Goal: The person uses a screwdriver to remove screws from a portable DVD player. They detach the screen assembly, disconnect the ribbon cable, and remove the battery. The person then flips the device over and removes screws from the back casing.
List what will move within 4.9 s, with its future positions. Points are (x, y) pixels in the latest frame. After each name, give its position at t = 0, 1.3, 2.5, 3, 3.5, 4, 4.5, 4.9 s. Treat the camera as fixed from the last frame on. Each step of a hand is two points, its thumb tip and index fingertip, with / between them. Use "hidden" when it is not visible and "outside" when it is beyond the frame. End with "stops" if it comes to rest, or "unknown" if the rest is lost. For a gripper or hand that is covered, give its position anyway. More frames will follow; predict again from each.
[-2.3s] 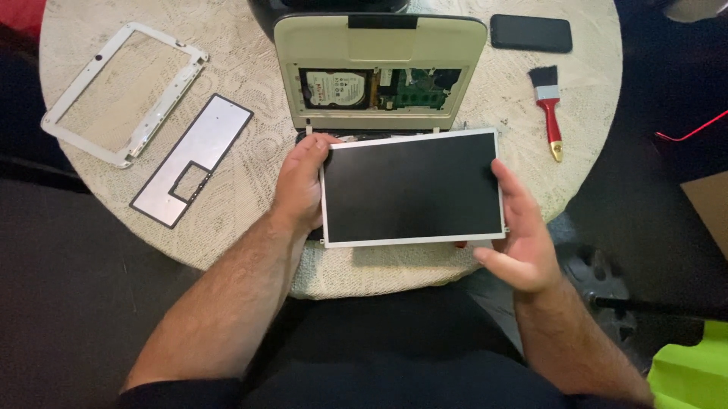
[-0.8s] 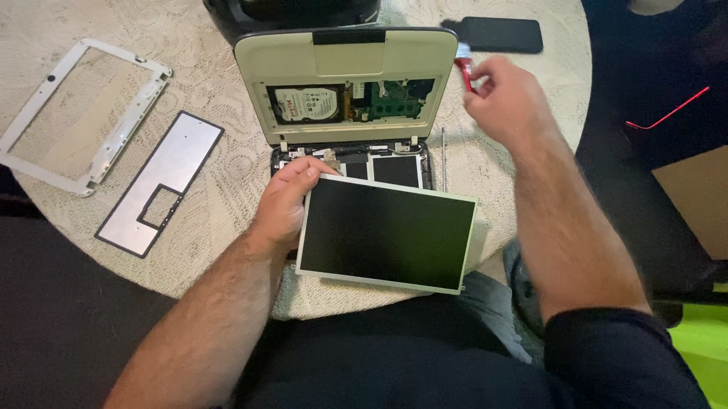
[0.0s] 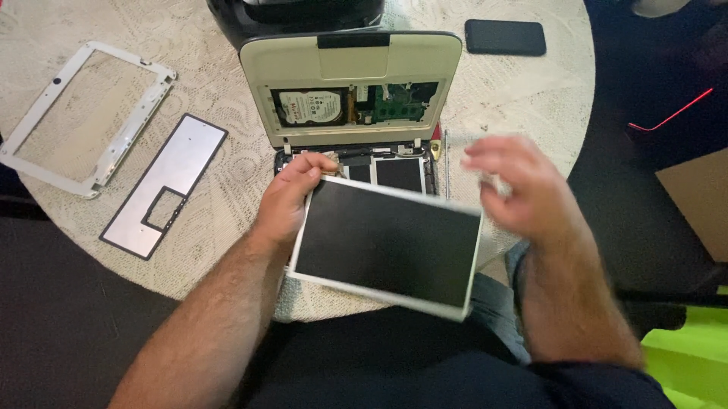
LCD screen panel: (386, 247) (579, 115) (547, 132) stops
left hand: (315, 172)/(327, 167) (325, 165)/(352, 171) (326, 162)/(356, 177) (315, 201)/(350, 180) (300, 198)/(342, 176) (279, 189)/(323, 169) (346, 187)/(352, 183) (379, 124)/(375, 98)
right hand: (486, 179)/(460, 164) (613, 156)/(629, 152) (583, 164)/(601, 153) unknown

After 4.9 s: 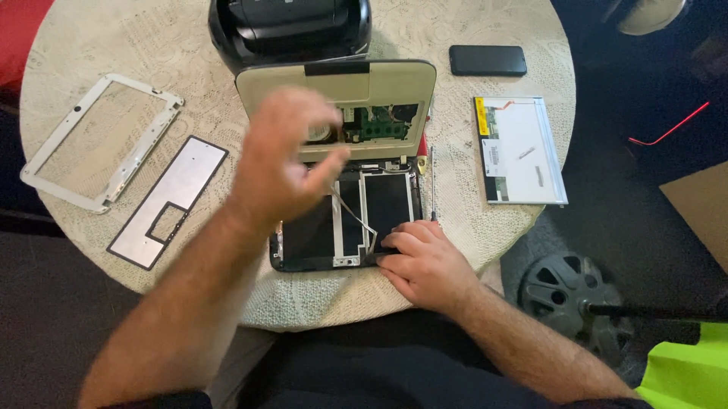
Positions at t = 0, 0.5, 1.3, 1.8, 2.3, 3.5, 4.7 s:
small black laptop: (345, 162) (354, 170) (357, 230) (356, 232) (353, 226) stops
black battery pack: hidden hidden (350, 191) (350, 191) (347, 181) (347, 176) (354, 175)
left hand: (345, 146)/(341, 123) (314, 97)/(314, 104) (335, 283)/(344, 270) (341, 283)/(343, 265) (342, 199)/(341, 169) (357, 188)/(340, 162) (332, 185)/(345, 180)
right hand: (381, 272)/(381, 265) (385, 270)/(387, 263) (435, 254)/(440, 240) (417, 246)/(422, 227) (362, 200)/(360, 163) (364, 194)/(350, 163) (364, 198)/(362, 164)

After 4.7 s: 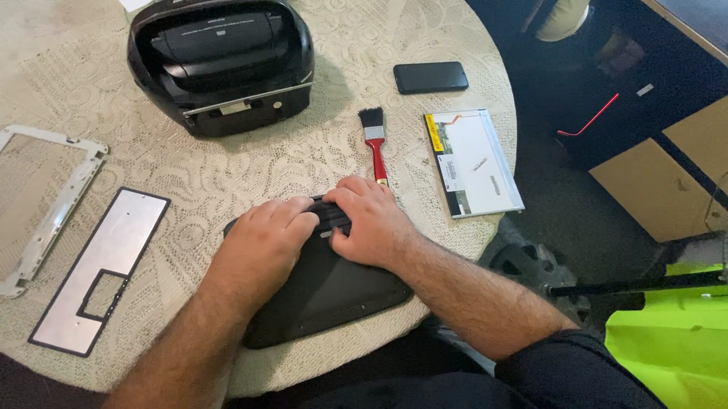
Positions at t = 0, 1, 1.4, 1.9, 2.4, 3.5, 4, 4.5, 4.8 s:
black battery pack: (322, 215) (321, 215) (324, 213) (322, 208) (318, 213) (296, 178) (277, 150) (272, 148) (265, 150)
left hand: (300, 230)/(313, 222) (308, 234)/(301, 230) (307, 238)/(303, 229) (316, 227)/(307, 226) (300, 228)/(300, 222) (273, 201)/(278, 160) (268, 172)/(259, 143) (261, 167)/(254, 139) (310, 193)/(303, 174)
right hand: (335, 236)/(327, 201) (334, 235)/(327, 203) (331, 234)/(325, 203) (331, 227)/(325, 201) (335, 222)/(326, 203) (337, 213)/(350, 179) (326, 236)/(331, 235) stops

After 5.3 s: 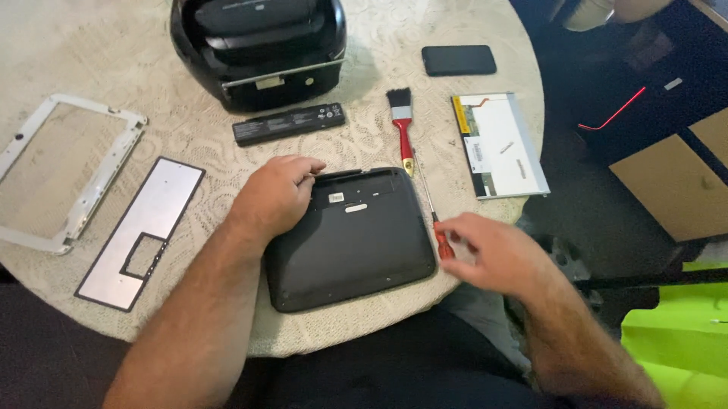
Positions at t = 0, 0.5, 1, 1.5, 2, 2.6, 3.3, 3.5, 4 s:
small black laptop: (349, 239) (349, 239) (345, 245) (340, 250) (344, 242) (343, 241) (342, 239) stops
orange-handled screwdriver: (437, 225) (455, 205) (397, 110) (366, 124) (380, 100) (315, 102) (313, 95) (325, 90) (319, 110)
left hand: (310, 176)/(320, 168) (307, 180)/(324, 165) (321, 198)/(327, 181) (329, 198)/(337, 186) (317, 185)/(329, 178) (320, 186)/(329, 190) (333, 190)/(339, 186) (348, 189)/(355, 174) (360, 173)/(360, 180)
right hand: (442, 263)/(435, 231) (511, 220)/(492, 203) (404, 112)/(425, 47) (337, 147)/(343, 102) (375, 129)/(383, 120) (376, 136)/(395, 90) (405, 104)/(374, 95) (407, 97)/(373, 109) (423, 103)/(367, 128)

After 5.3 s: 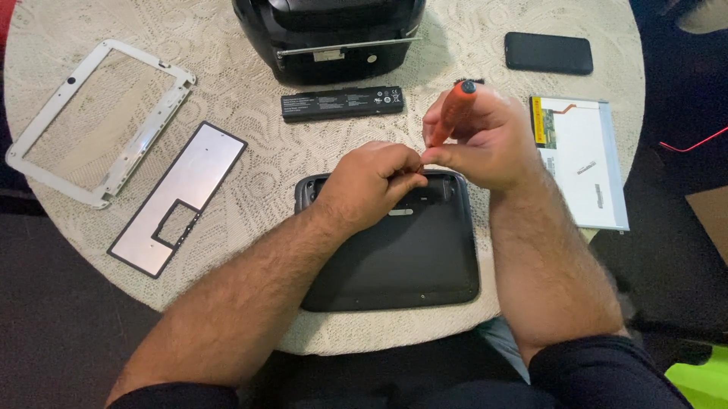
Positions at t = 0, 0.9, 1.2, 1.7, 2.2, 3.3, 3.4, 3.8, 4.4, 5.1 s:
orange-handled screwdriver: (440, 132) (431, 132) (437, 133) (434, 125) (441, 136) (506, 111) (502, 111) (451, 167) (429, 157) (445, 156)
left hand: (422, 176)/(418, 169) (426, 179)/(420, 174) (422, 174)/(418, 170) (418, 178)/(415, 174) (413, 186)/(413, 165) (377, 158)/(383, 154) (373, 151)/(383, 147) (368, 146)/(377, 140) (202, 127)/(212, 126) (197, 121)/(197, 110)
right hand: (421, 160)/(431, 127) (415, 162)/(425, 140) (411, 169)/(425, 143) (424, 150)/(415, 105) (416, 156)/(421, 124) (482, 101)/(497, 80) (479, 100)/(494, 82) (411, 149)/(407, 155) (397, 144)/(389, 146) (417, 147)/(411, 138)

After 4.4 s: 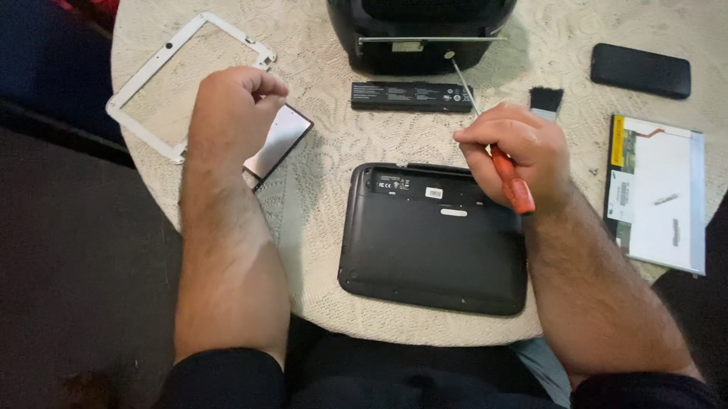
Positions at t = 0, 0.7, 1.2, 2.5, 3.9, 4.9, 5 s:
orange-handled screwdriver: (497, 156) (518, 156) (547, 138) (504, 156) (488, 133) (481, 131) (480, 127)
left hand: (280, 96)/(289, 97) (275, 91)/(276, 81) (394, 137)/(404, 132) (419, 158)/(432, 159) (467, 164)/(454, 160) (470, 168)/(452, 158) (469, 168)/(450, 155)
right hand: (466, 138)/(458, 138) (488, 143)/(485, 132) (554, 139)/(546, 115) (481, 164)/(477, 140) (490, 162)/(482, 126) (460, 145)/(465, 127) (462, 149)/(467, 130)

